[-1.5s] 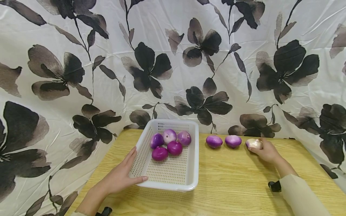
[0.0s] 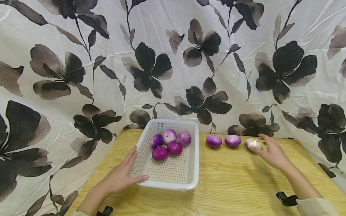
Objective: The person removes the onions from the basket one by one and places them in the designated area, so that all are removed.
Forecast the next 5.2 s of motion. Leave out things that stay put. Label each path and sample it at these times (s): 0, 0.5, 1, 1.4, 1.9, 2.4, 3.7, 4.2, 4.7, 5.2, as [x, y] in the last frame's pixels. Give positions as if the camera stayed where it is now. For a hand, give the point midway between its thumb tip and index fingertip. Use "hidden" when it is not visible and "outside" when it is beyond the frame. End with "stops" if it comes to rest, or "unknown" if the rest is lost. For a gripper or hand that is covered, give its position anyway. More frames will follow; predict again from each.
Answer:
deep magenta onion: [175, 148] [175, 148] [175, 148] [175, 148] [175, 148] [175, 148] [174, 147] [174, 150] [174, 145] [178, 141]
right hand: [248, 140] [232, 139] [208, 142] [193, 143] [180, 146] [169, 149] [166, 146] [166, 151] [167, 145] [171, 141]

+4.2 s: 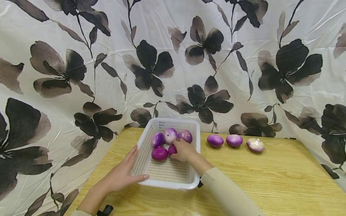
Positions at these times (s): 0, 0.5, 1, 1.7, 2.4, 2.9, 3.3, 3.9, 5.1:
deep magenta onion: [175, 149] [175, 144] [179, 140] [192, 142] [207, 144] [215, 150] [217, 153] [217, 156] [219, 158]
right hand: [167, 150] [168, 144] [172, 140] [185, 140] [199, 143] [206, 147] [210, 150] [209, 153] [214, 153]

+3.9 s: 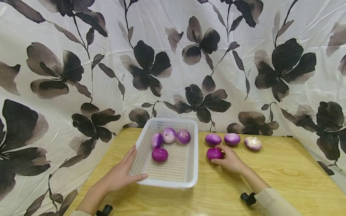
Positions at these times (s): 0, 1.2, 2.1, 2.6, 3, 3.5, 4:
right hand: [208, 152] [212, 152] [215, 151] [207, 152] [194, 153] [182, 155] [170, 157]

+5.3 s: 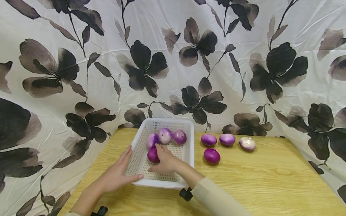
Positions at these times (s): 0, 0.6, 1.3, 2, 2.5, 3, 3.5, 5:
deep magenta onion: [155, 155] [153, 158] [146, 165] [143, 171] [146, 170] [154, 160] [170, 154] [215, 152]
right hand: [149, 155] [149, 158] [146, 166] [141, 170] [143, 171] [150, 161] [165, 155] [210, 152]

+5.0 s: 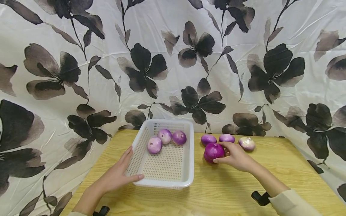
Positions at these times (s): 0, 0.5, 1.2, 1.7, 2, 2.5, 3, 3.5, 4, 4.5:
deep magenta onion: [214, 152] [225, 152] [233, 152] [233, 153] stops
right hand: [209, 152] [220, 153] [226, 154] [227, 154] [227, 155] [226, 156] [226, 155] [228, 155] [228, 151] [212, 147]

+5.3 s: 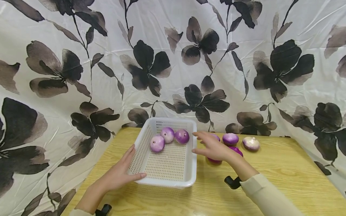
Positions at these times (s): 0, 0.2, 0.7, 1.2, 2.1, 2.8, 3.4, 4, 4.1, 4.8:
light purple onion: [182, 136] [182, 136] [182, 136] [181, 136] [180, 140] [176, 131] [182, 133] [194, 138] [197, 139] [214, 149]
right hand: [187, 141] [183, 141] [177, 137] [175, 138] [173, 141] [169, 132] [175, 133] [187, 137] [190, 138] [205, 148]

